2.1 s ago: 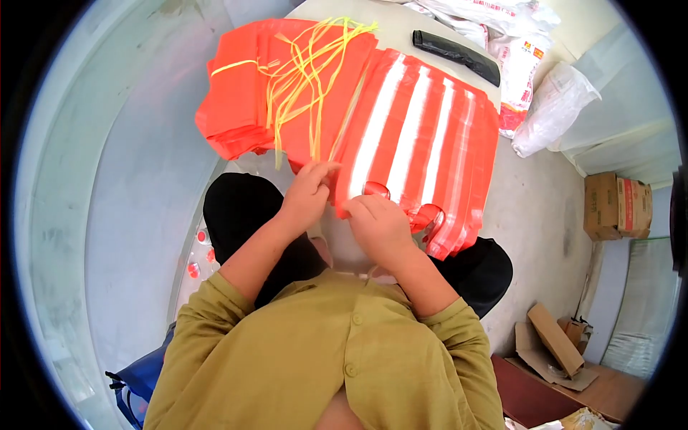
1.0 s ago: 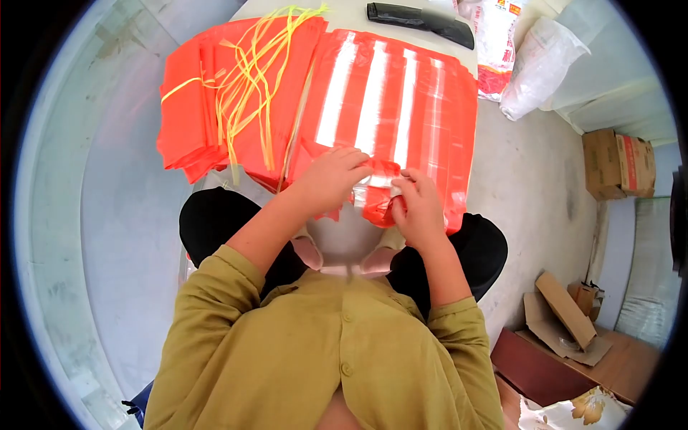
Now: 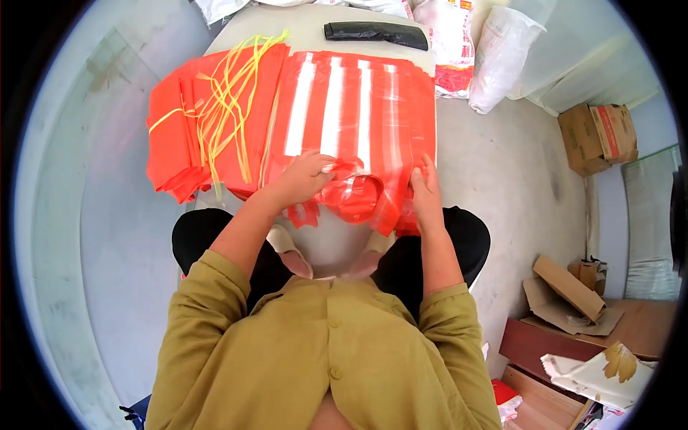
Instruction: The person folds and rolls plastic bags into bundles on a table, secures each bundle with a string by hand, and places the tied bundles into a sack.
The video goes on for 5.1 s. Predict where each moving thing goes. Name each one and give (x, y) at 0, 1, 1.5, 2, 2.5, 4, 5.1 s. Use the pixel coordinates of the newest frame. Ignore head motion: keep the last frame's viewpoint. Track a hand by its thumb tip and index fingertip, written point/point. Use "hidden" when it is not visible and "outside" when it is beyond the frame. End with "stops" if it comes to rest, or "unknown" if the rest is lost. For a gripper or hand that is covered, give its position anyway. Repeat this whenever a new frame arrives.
red and white striped plastic bag bundle: (349, 129) (345, 128) (341, 121) (342, 121) (345, 117) (343, 148) (344, 147)
left hand: (331, 174)/(333, 164) (314, 205)/(340, 187) (321, 202)/(328, 191) (325, 185)/(326, 177) (328, 187)/(331, 170) (290, 171)/(286, 170) (273, 186)/(285, 167)
right hand: (416, 169)/(420, 156) (383, 206)/(382, 179) (351, 164)/(344, 154) (363, 192)/(356, 185) (349, 194)/(343, 174) (397, 182)/(397, 169) (397, 196)/(391, 179)

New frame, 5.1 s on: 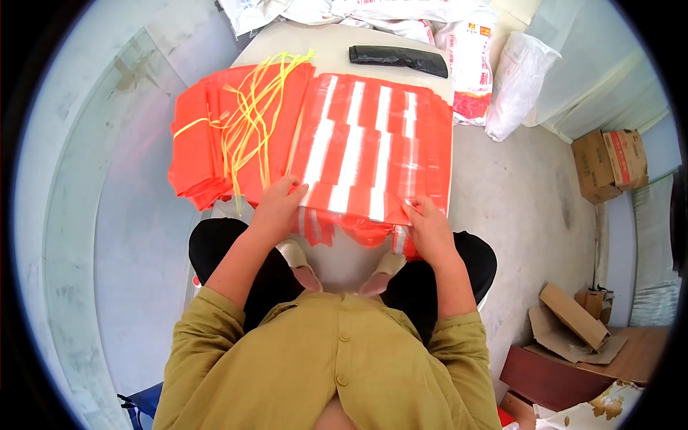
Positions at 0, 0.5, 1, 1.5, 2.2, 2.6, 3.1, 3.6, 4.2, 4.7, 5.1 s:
red and white striped plastic bag bundle: (363, 172) (364, 198) (362, 193) (364, 190) (362, 190) (364, 188) (364, 175) (365, 173) (364, 192) (352, 203) (353, 205)
left hand: (293, 205)/(306, 187) (304, 187)/(300, 189) (308, 179)/(298, 184) (331, 217)/(340, 191) (313, 216)/(329, 184) (314, 210)/(328, 186) (337, 192)/(355, 164) (320, 184)/(339, 162) (328, 221)/(335, 215) (335, 245)/(332, 207) (332, 251)/(337, 211)
right hand: (411, 222)/(406, 206) (425, 209)/(424, 204) (418, 203)/(420, 201) (394, 233)/(397, 200) (397, 224)/(391, 195) (400, 220)/(392, 196) (381, 194)/(377, 167) (400, 191)/(391, 170) (406, 182)/(405, 171) (358, 231)/(354, 222) (376, 179)/(376, 171)

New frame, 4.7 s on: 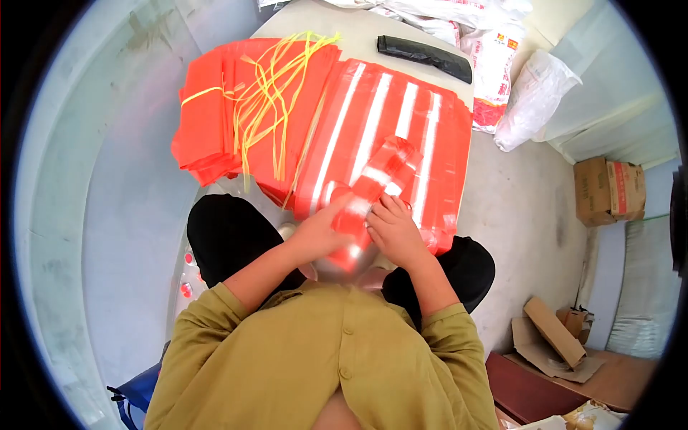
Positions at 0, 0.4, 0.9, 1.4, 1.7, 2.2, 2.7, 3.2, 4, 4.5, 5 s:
red and white striped plastic bag bundle: (371, 199) (369, 200) (369, 201) (369, 202) (373, 207) (367, 178) (369, 186) (357, 188) (368, 179) stops
yellow tying string: hidden hidden hidden hidden hidden hidden hidden (320, 128) (362, 175) (383, 182) (356, 156)
left hand: (350, 240)/(349, 200) (343, 245)/(353, 204) (344, 243)/(349, 205) (343, 243)/(349, 205) (354, 245)/(355, 206) (352, 238)/(350, 193) (296, 176)/(285, 155) (332, 189)/(347, 198) (360, 179)/(361, 159) (361, 179)/(359, 166) (361, 179)/(361, 171)
right hand: (373, 228)/(370, 218) (394, 176)/(395, 168) (362, 176)/(370, 148) (400, 171)/(416, 149) (384, 202)/(410, 182) (363, 184)/(393, 151) (368, 186)/(388, 156) (365, 177)/(383, 155) (411, 201)/(417, 177) (432, 189)/(430, 187) (373, 166)/(361, 154)

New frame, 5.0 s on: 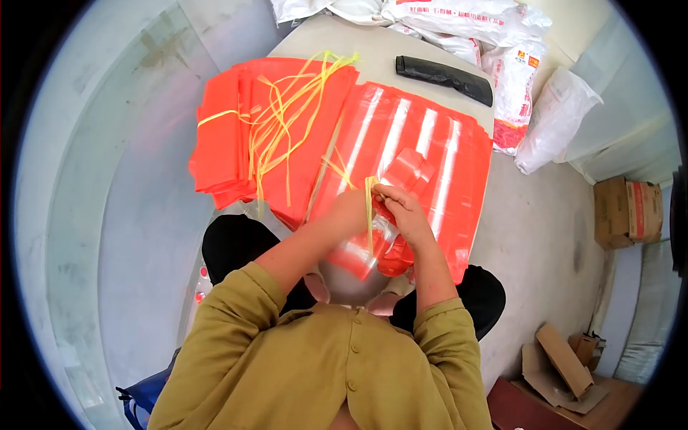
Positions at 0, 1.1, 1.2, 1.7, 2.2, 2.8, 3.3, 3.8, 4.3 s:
yellow tying string: (369, 189) (370, 193) (375, 193) (378, 201) (377, 210) (378, 203) (381, 210) (373, 202) (379, 207)
left hand: (373, 214)/(374, 205) (365, 199)/(371, 187) (371, 204)/(376, 192) (372, 198)/(368, 198) (372, 209)/(371, 206) (367, 201)/(366, 200) (367, 203)/(349, 199) (368, 206)/(350, 203) (379, 210)/(373, 211)
right hand: (386, 200)/(374, 187) (373, 198)/(370, 201) (374, 197)/(370, 199) (386, 211)/(386, 197) (381, 212)/(381, 211) (387, 207)/(385, 201) (398, 221)/(400, 225) (379, 202)/(375, 205) (372, 209)/(375, 203)

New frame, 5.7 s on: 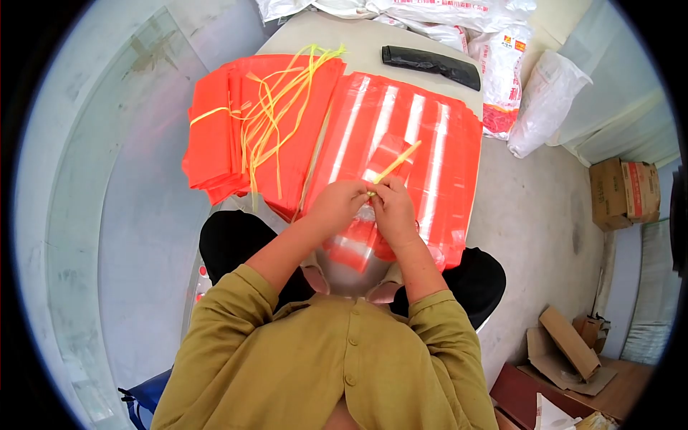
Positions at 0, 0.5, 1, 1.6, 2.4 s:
red and white striped plastic bag bundle: (370, 202) (372, 204) (372, 201) (350, 218) (370, 233)
yellow tying string: (373, 189) (374, 192) (374, 197) (352, 207) (368, 227)
left hand: (366, 196)/(365, 192) (369, 187)/(364, 190) (358, 175)/(353, 170) (345, 213)/(357, 212) (358, 269)/(363, 254)
right hand: (374, 197)/(370, 185) (371, 197)/(376, 185) (387, 212)/(395, 195) (377, 211)/(390, 176) (368, 224)/(374, 195)

